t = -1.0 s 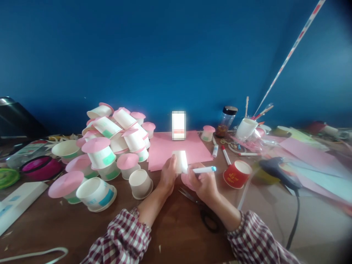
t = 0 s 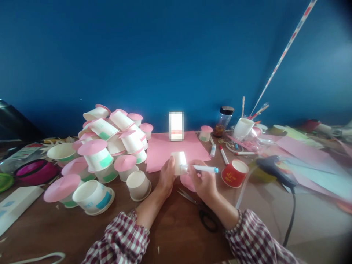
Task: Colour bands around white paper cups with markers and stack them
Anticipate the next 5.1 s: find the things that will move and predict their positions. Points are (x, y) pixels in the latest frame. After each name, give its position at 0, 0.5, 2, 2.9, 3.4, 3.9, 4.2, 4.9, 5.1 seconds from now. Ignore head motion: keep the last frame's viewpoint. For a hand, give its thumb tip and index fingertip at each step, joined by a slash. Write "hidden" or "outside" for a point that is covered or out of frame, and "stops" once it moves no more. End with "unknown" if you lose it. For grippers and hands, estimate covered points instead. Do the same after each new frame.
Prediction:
white and blue marker: (202, 169) (206, 167) (211, 171) (200, 173) stops
right hand: (191, 167)/(188, 167) (194, 165)/(190, 166) (197, 168)/(196, 166) (189, 171)/(186, 172) (189, 170)/(187, 170) (189, 171)/(186, 171) (189, 170)/(186, 170) (187, 172)/(186, 175) (188, 172)/(186, 175)

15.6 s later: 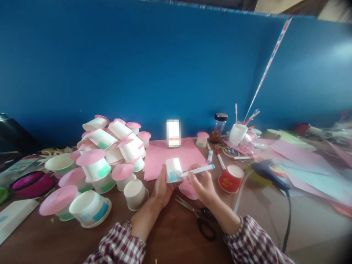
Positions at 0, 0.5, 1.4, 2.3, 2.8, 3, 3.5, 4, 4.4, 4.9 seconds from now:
right hand: (189, 172)/(188, 174) (189, 170)/(188, 172) (188, 172)/(187, 177) (187, 172)/(187, 178) (187, 171)/(186, 176) (187, 171)/(187, 176) (186, 175)/(186, 176) (186, 175)/(185, 177) (184, 176)/(184, 178) (184, 179)/(184, 181)

